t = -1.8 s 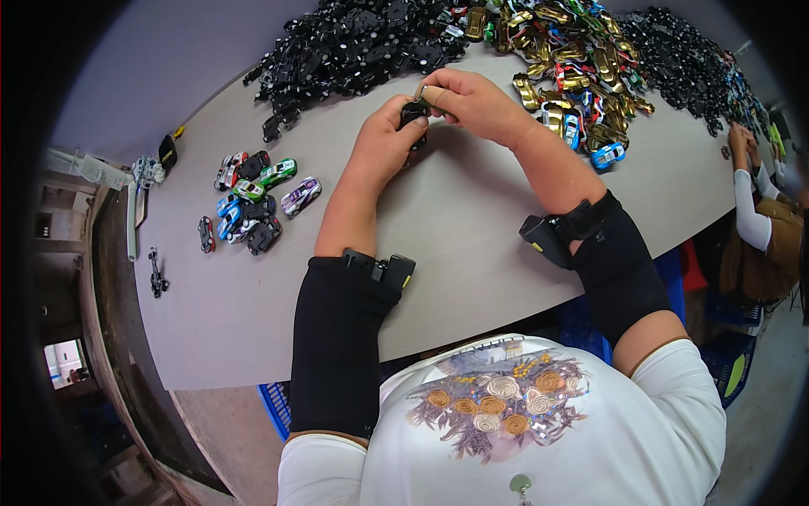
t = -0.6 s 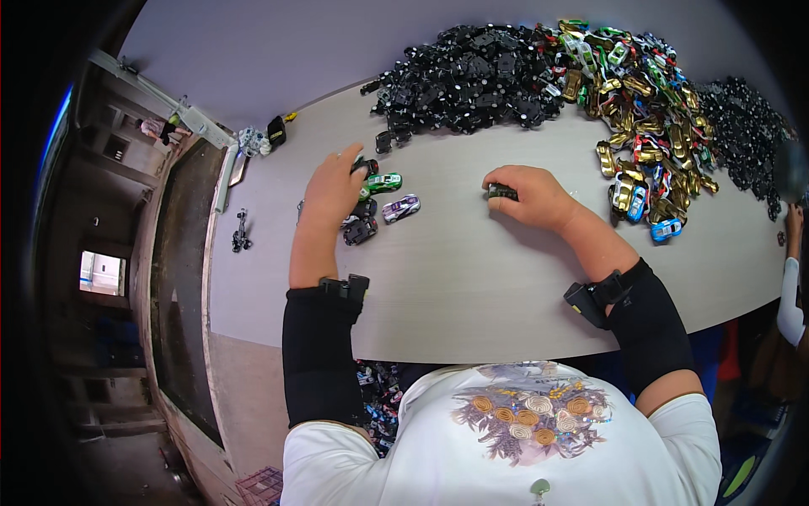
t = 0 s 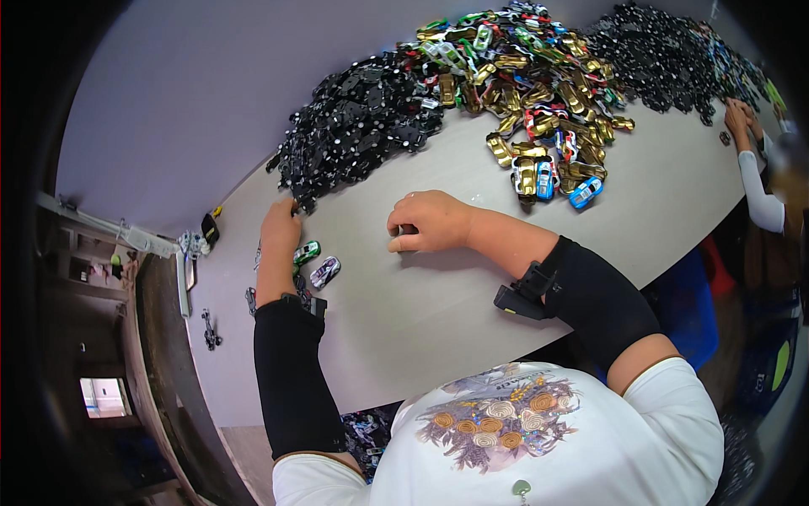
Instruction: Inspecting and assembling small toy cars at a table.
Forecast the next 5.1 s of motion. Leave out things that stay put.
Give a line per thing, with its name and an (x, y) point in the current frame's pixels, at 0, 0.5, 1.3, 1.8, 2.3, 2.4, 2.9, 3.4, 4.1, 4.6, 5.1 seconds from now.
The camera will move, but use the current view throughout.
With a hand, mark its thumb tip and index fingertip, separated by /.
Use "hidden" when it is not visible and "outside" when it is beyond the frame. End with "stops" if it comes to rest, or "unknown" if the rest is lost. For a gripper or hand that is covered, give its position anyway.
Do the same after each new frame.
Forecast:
green lighter: (407, 230) (420, 242) stops
black toy car chassis: (301, 206) (372, 187) (390, 194) (378, 186) (384, 188) (383, 189) (392, 184) (385, 184) (389, 182) (392, 193) (381, 194)
black and white car shell: hidden hidden (400, 191) (388, 187) (401, 166) (399, 169) (406, 172) (396, 171) (393, 175) (394, 186) (381, 191)
left hand: (297, 216)/(293, 205) (358, 186)/(363, 174) (380, 180)/(387, 173) (372, 180)/(367, 169) (379, 184)/(374, 170) (373, 181)/(371, 169) (398, 187)/(390, 169) (371, 182)/(376, 165) (387, 181)/(382, 163) (383, 181)/(386, 172) (374, 178)/(378, 181)
right hand: (396, 247)/(400, 236) (462, 103)/(470, 101) (407, 186)/(409, 191) (400, 209)/(394, 178) (415, 184)/(407, 157) (414, 187)/(403, 161) (400, 183)/(406, 167) (401, 192)/(399, 159) (400, 192)/(394, 165) (404, 201)/(392, 177) (401, 203)/(395, 185)

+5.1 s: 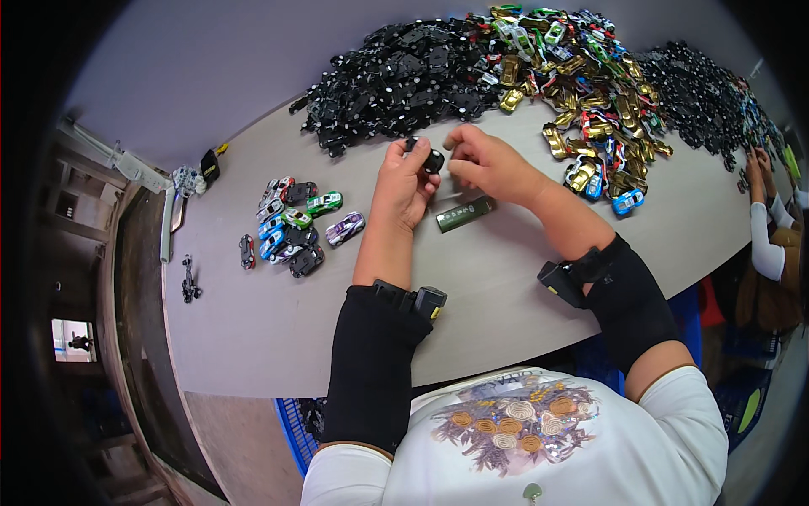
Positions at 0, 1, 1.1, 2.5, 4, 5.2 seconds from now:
green lighter: (465, 214) (468, 169) (467, 169) (465, 154) (460, 176) (468, 199)
black toy car chassis: (426, 157) (425, 149) (424, 149) (426, 151) (381, 162) hidden
black and white car shell: (426, 154) (425, 148) (424, 148) (426, 150) (382, 162) (340, 170)
left hand: (423, 138)/(424, 144) (431, 142)/(423, 139) (432, 142)/(423, 139) (429, 143)/(423, 139) (388, 172)/(387, 153) (459, 123)/(472, 93)
right hand: (448, 171)/(443, 151) (454, 155)/(448, 154) (454, 155)/(448, 154) (456, 144)/(452, 149) (453, 173)/(457, 172) (513, 121)/(506, 117)

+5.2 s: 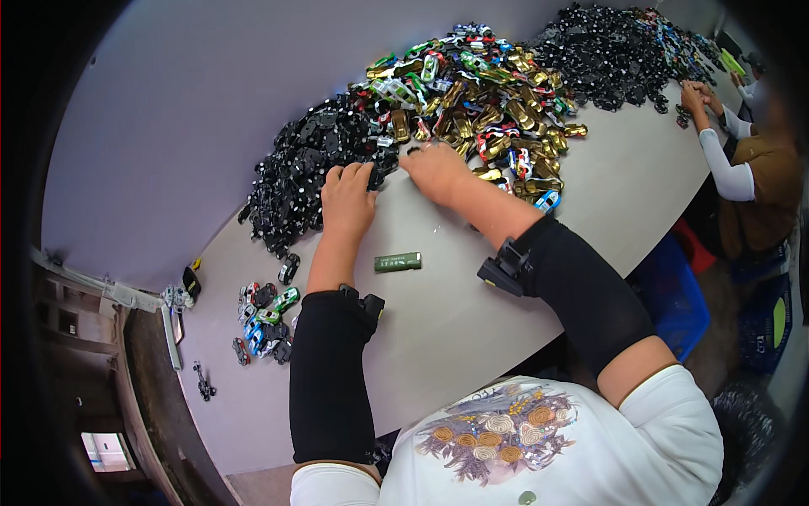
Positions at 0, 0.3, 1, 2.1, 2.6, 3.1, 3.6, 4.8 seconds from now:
green lighter: (398, 262) (398, 262) (398, 262) (398, 262) (398, 262) (398, 262) (398, 262) (379, 242)
black toy car chassis: (375, 178) (374, 181) (332, 236) (349, 239) (349, 232) (350, 239) (350, 240) (338, 237)
green and white car shell: hidden (421, 167) (369, 227) (356, 219) (350, 228) (352, 232) stops
left hand: (371, 193)/(371, 163) (373, 191)/(371, 175) (329, 224)/(326, 225) (353, 230)/(355, 225) (340, 229)/(342, 209) (343, 227)/(348, 217) (342, 226)/(346, 226) (344, 229)/(340, 228)
right hand: (418, 171)/(412, 169) (430, 175)/(418, 161) (381, 206)/(365, 194) (366, 235)/(362, 207) (366, 239)/(347, 212) (364, 250)/(345, 224) (368, 249)/(350, 227) (362, 240)/(358, 240)

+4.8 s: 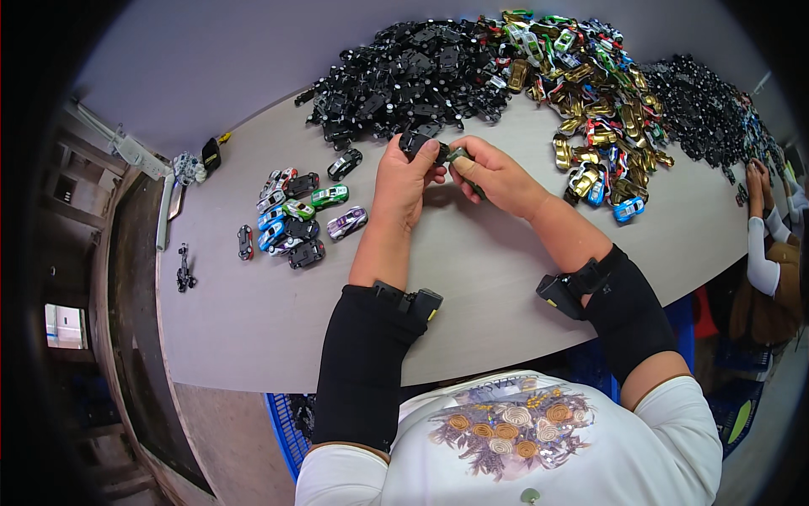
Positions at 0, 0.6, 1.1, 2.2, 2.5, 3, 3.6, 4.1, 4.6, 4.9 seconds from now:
green lighter: (465, 171) (462, 162) (459, 161) (464, 155) (483, 155) (485, 216) stops
black toy car chassis: (423, 148) (423, 147) (435, 150) (457, 174) (433, 163) hidden hidden (311, 181) stops
green and white car shell: (437, 152) (438, 153) (430, 140) (455, 160) (431, 161) hidden hidden hidden hidden hidden
black toy car chassis: hidden hidden hidden hidden hidden hidden (318, 146) (433, 146) (441, 148) (445, 151)
silver and black car shell: hidden hidden hidden hidden hidden (494, 84) (490, 90) (467, 135) stops
left hand: (436, 141)/(427, 139) (439, 139)/(430, 138) (445, 146)/(431, 143) (467, 173)/(468, 171) (442, 172)/(430, 166) (337, 153)/(328, 143) (309, 145)/(312, 143) (422, 136)/(431, 139) (429, 150)/(442, 128) (436, 140)/(448, 123)
right hand: (454, 160)/(445, 159) (455, 161)/(445, 161) (452, 162)/(449, 158) (464, 158)/(459, 150) (474, 163)/(471, 159) (492, 90)/(503, 79) (490, 95)/(491, 84) (468, 149)/(468, 128) stops

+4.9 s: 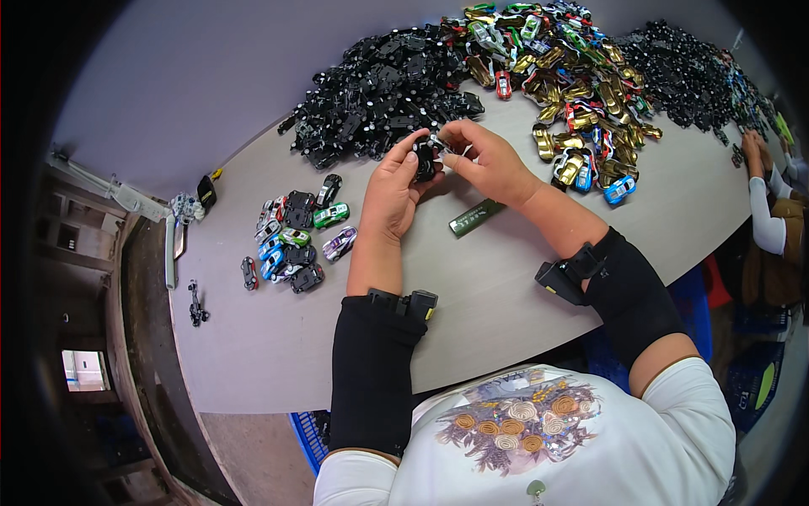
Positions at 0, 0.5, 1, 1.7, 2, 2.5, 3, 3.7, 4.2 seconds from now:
green lighter: (474, 218) (474, 218) (474, 218) (474, 218) (474, 218) (474, 218) (474, 218) (466, 180) (459, 178)
black toy car chassis: (425, 159) (433, 157) (425, 159) (425, 156) (425, 158) (428, 159) (405, 158) (414, 158) (413, 160)
silver and black car shell: (439, 144) (439, 145) (429, 154) (429, 151) (427, 153) (430, 154) (405, 156) (414, 156) (413, 159)
left hand: (415, 151)/(425, 132) (432, 155)/(429, 130) (421, 151)/(420, 134) (419, 150)/(415, 133) (421, 148)/(421, 136) (423, 147)/(426, 147) (409, 142)/(398, 148) (421, 150)/(413, 149) (420, 151)/(417, 151)
right hand: (448, 161)/(444, 138) (445, 158)/(441, 136) (448, 174)/(433, 145) (444, 169)/(434, 135) (440, 170)/(433, 139) (435, 161)/(431, 146) (452, 204)/(447, 189) (449, 157)/(441, 157) (443, 161)/(434, 165)

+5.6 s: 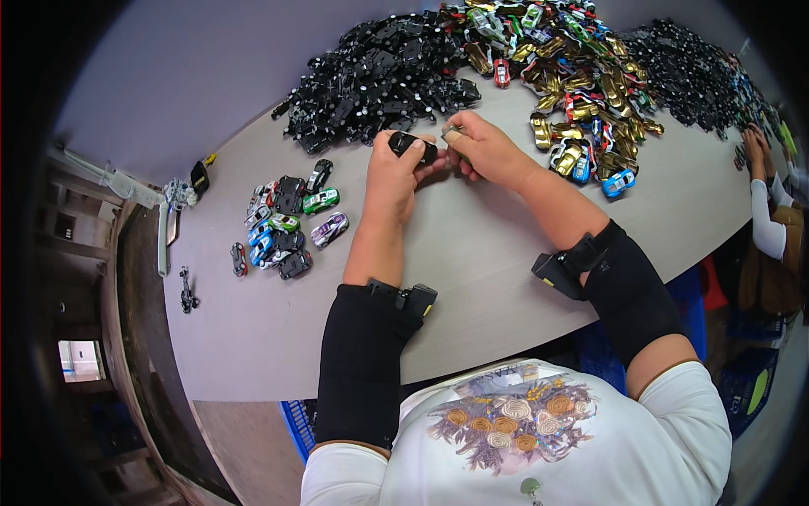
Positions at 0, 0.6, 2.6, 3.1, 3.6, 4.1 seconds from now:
green lighter: (455, 139) (451, 134) (447, 208) stops
black and white car shell: (320, 175) (320, 175) (288, 216) (292, 207) stops
black toy car chassis: (412, 148) (437, 161) hidden hidden hidden hidden
silver and black car shell: (412, 147) (437, 159) hidden hidden hidden hidden
black toy car chassis: hidden hidden hidden (396, 129) (402, 137) (404, 154)
purple and white car shell: hidden hidden hidden hidden (443, 147) (424, 151)
left hand: (422, 137)/(412, 136) (446, 156)/(447, 157) (291, 237)/(287, 209) (380, 162)/(378, 137) (392, 146)/(395, 130) (401, 129)/(403, 134)
right hand: (447, 133)/(443, 139) (449, 137)/(445, 144) (449, 162)/(450, 152) (503, 132)/(496, 117) (453, 154)/(442, 135) (437, 143)/(433, 134)

